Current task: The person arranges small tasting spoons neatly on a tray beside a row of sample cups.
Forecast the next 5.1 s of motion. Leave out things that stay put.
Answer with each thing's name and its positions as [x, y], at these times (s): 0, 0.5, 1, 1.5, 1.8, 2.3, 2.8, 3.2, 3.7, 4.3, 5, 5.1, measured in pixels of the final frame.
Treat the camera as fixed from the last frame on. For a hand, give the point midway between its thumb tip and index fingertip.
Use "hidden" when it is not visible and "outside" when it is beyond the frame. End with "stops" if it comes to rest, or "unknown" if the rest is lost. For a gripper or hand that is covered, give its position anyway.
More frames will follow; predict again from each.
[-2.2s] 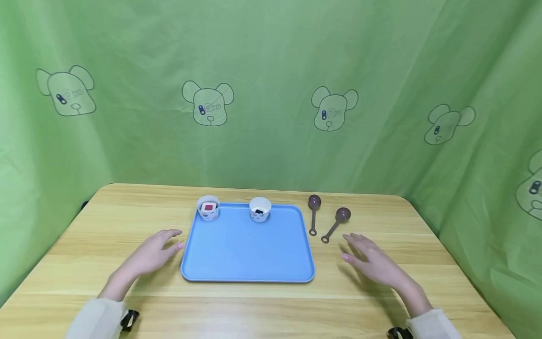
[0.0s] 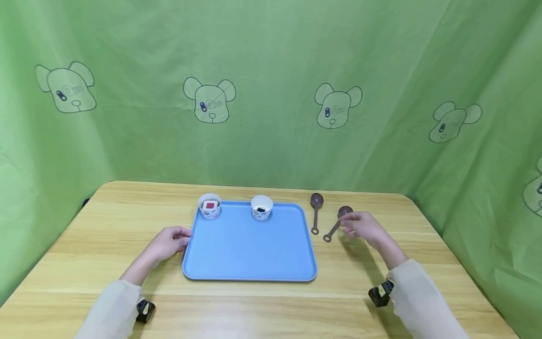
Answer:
brown plastic spoon: [340, 221] [340, 221] [339, 221] [338, 222] [337, 223] [337, 222] [336, 218] [334, 216] [328, 211] [319, 209] [306, 206] [304, 205]
right hand: [353, 221] [352, 221] [350, 220] [349, 221] [349, 221] [350, 220] [350, 216] [348, 213] [342, 209] [333, 207] [320, 204] [318, 203]

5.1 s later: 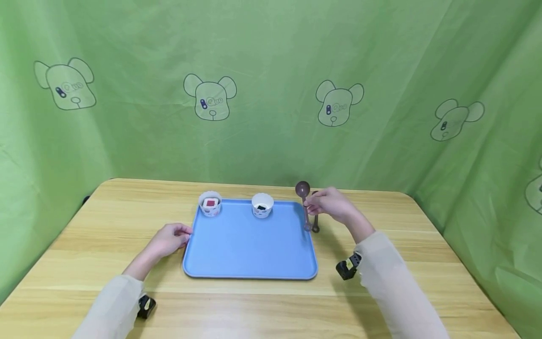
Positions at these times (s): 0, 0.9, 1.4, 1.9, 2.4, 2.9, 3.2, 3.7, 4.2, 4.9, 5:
brown plastic spoon: [305, 203] [293, 203] [286, 202] [274, 201] [260, 203] [251, 207] [246, 209] [240, 217] [239, 221] stops
right hand: [319, 202] [308, 201] [300, 199] [288, 198] [274, 201] [266, 206] [260, 209] [255, 216] [254, 220] stops

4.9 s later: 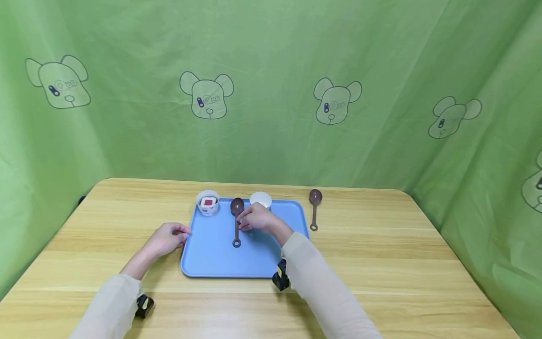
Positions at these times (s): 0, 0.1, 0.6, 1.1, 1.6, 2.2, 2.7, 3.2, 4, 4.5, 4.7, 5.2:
right hand: [253, 221] [254, 221] [259, 216] [267, 212] [278, 205] [294, 202] [309, 202] [322, 202] [332, 204] [330, 208] stops

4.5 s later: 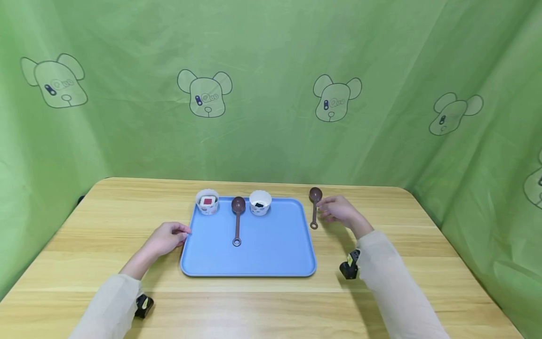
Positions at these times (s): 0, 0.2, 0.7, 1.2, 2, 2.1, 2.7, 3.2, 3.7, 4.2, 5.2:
brown plastic spoon: [315, 206] [315, 206] [314, 206] [314, 207] [315, 209] [315, 209] [316, 206] [307, 205] [297, 208] [292, 214] [291, 222]
right hand: [331, 206] [330, 207] [328, 207] [327, 208] [329, 210] [329, 210] [331, 208] [324, 206] [314, 210] [309, 216] [308, 222]

